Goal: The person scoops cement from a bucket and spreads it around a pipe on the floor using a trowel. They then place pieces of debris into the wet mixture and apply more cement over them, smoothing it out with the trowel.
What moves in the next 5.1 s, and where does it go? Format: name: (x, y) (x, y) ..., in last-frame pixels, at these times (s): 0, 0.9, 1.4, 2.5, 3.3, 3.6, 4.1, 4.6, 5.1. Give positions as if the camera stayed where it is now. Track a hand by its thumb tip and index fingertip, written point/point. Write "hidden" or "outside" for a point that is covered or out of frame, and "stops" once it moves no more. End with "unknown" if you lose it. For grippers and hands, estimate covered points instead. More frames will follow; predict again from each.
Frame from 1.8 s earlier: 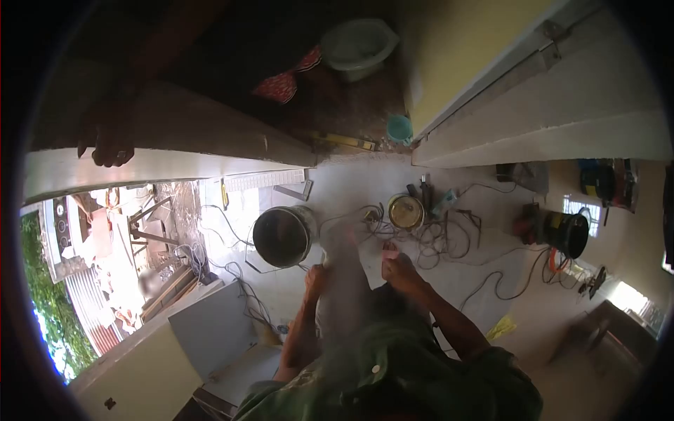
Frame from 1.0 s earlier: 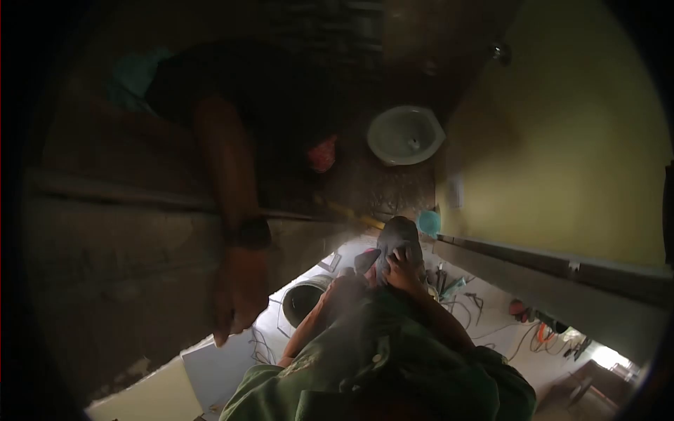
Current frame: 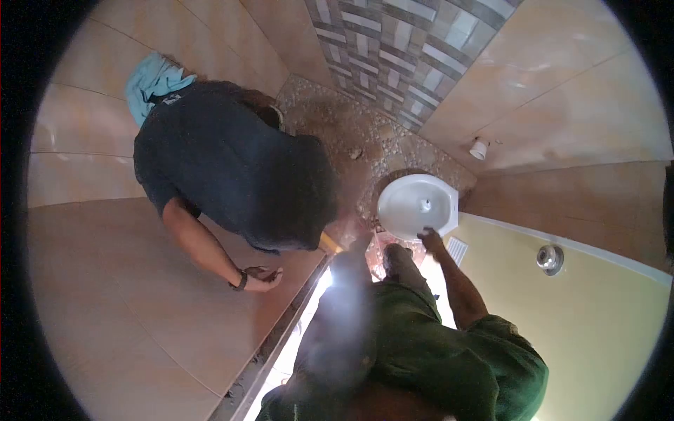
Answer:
blue-handled trowel: hidden hidden (277, 159) hidden (222, 127) (222, 148) (228, 169) (233, 160) (233, 163)
white cement bucket with blue label: (271, 116) (271, 116) (271, 116) (271, 116) (271, 116) (271, 116) (271, 116) (271, 116) (293, 132)
left hand: (350, 280)/(340, 270) (326, 189)/(320, 187) (296, 165)/(294, 170) unknown
right hand: (421, 227)/(427, 220) outside outside unknown

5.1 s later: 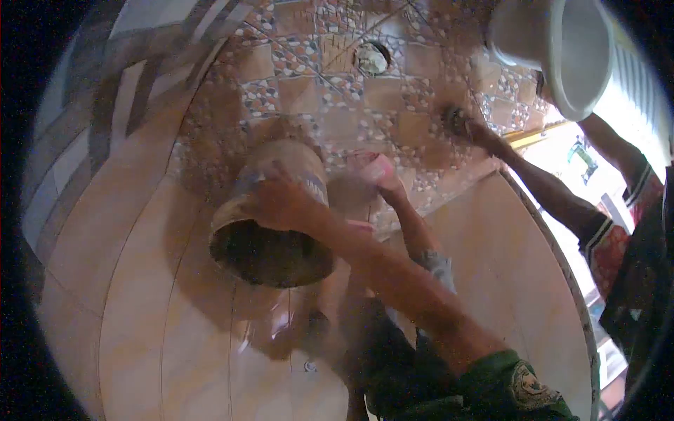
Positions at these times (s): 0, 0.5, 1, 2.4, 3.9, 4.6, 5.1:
blue-handled trowel: (318, 332) (281, 315) (237, 292) (221, 273) (266, 178) (277, 283) (339, 274)
white cement bucket with blue label: (274, 221) (275, 224) (272, 230) (259, 209) stops
left hand: (361, 350)/(354, 347) (342, 384)/(337, 375) (261, 296)/(257, 290) (241, 279)/(228, 281) (272, 180)/(270, 187) (277, 288)/(285, 291) (336, 296)/(343, 284)
right hand: (249, 222)/(250, 201) (393, 356)/(385, 343) (311, 250)/(320, 216) (268, 193)/(277, 164) (272, 200)/(279, 183) (430, 187)/(415, 142) (450, 71)/(466, 58)

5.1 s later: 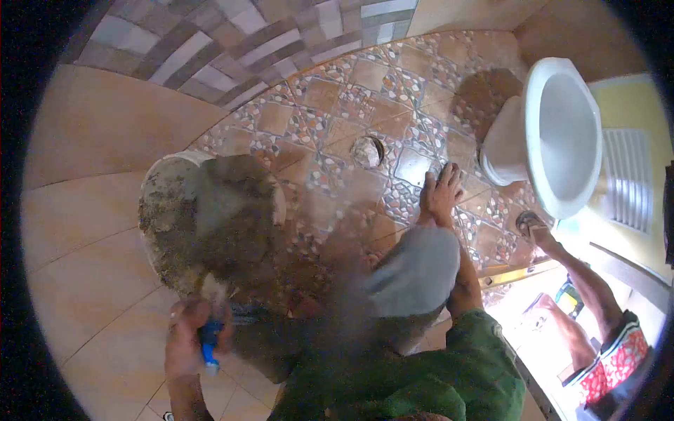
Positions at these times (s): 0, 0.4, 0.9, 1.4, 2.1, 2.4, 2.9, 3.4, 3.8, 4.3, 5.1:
blue-handled trowel: (214, 284) (327, 168) (338, 111) (295, 170) (213, 211) (197, 232) (218, 231) (216, 245) (167, 279) (212, 206) (341, 107)
left hand: (194, 297)/(215, 305) (313, 178)/(322, 198) (354, 124)/(344, 134) (308, 192)/(307, 195) (208, 218)/(208, 215) (196, 253)/(197, 250) (221, 239)/(221, 241) (214, 244)/(222, 257) (161, 279)/(171, 299) (192, 221)/(212, 250) (360, 114)/(339, 114)
right hand: (434, 175)/(453, 166) (433, 171)/(451, 163) (436, 170)/(452, 162) (432, 173)/(449, 164) (190, 186)/(219, 160) (212, 180)/(226, 166) (203, 184)/(212, 174) (215, 179)/(224, 171) (245, 111)/(263, 88) (426, 169)/(442, 157) (424, 173)/(441, 160)

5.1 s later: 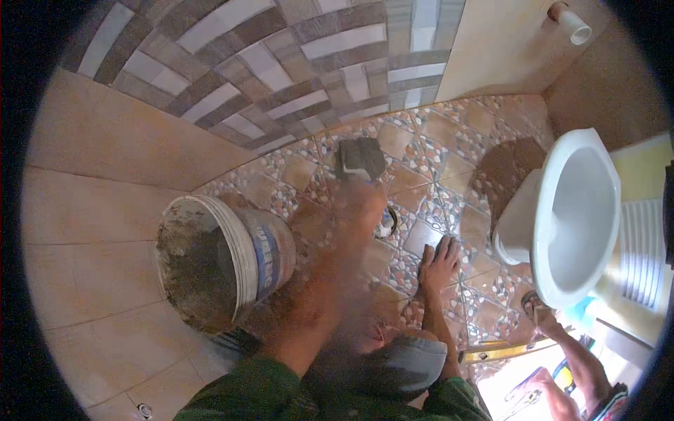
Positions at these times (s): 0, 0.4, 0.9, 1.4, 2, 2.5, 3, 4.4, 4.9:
blue-handled trowel: (358, 176) (357, 187) (355, 178) (384, 177) (381, 173) (353, 181) (336, 179) (215, 264) (233, 249)
left hand: (375, 186)/(356, 182) (382, 195)/(368, 187) (372, 191)/(348, 182) (398, 194)/(378, 178) (403, 185)/(386, 179) (363, 196)/(351, 186) (346, 195)/(332, 181) (207, 277)/(209, 267) (226, 264)/(226, 259)
right hand: (430, 251)/(449, 239) (431, 250)/(450, 241) (431, 250)/(451, 241) (431, 250)/(450, 241) (430, 250)/(449, 240) (431, 250)/(449, 242) (431, 249)/(449, 241) (222, 269)/(227, 241) (213, 242)/(232, 212)

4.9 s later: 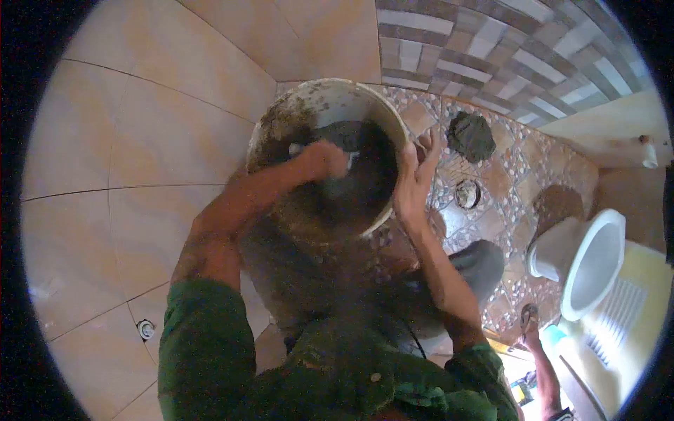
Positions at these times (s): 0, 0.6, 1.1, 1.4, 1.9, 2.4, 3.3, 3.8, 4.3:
blue-handled trowel: (349, 159) (345, 190) (325, 197) (291, 202) (434, 182) (479, 182) (489, 169) (479, 165) (483, 163)
left hand: (335, 172)/(332, 166) (347, 191)/(334, 196) (323, 196)/(304, 209) (284, 197)/(275, 216) (424, 172)/(412, 209) (479, 178)/(471, 189) (494, 189)/(481, 172) (475, 177)/(471, 164) (471, 172)/(471, 159)
right hand: (412, 150)/(434, 133) (415, 147)/(429, 132) (417, 154)/(423, 143) (455, 159)/(462, 150) (579, 229)/(583, 222) (523, 255)/(529, 252) (498, 258)/(510, 256) (493, 258)/(506, 255) (492, 256)/(504, 255)

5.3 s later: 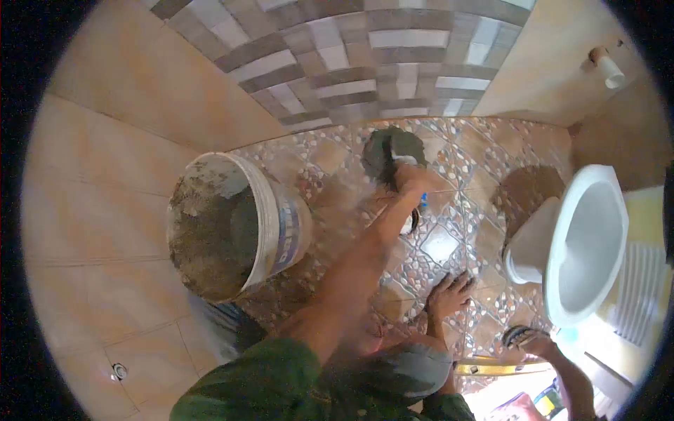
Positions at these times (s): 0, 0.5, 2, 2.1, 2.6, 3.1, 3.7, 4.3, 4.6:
blue-handled trowel: (403, 160) (362, 156) (172, 248) (190, 241) (238, 234) (248, 242) (252, 258) (227, 265) (193, 251)
left hand: (431, 178)/(413, 169) (361, 174)/(354, 161) (172, 267)/(170, 251) (185, 258)/(183, 246) (234, 253)/(230, 250) (233, 255)/(236, 252) (257, 255)/(253, 264) (224, 259)/(223, 274) (189, 249)/(192, 264)
right hand: (451, 276)/(468, 273) (449, 277)/(466, 271) (493, 271)/(497, 262) (503, 261)/(509, 242) (252, 230)/(270, 200) (237, 206)/(269, 179) (247, 207)/(271, 185) (266, 232)/(280, 212) (273, 247)/(290, 222)

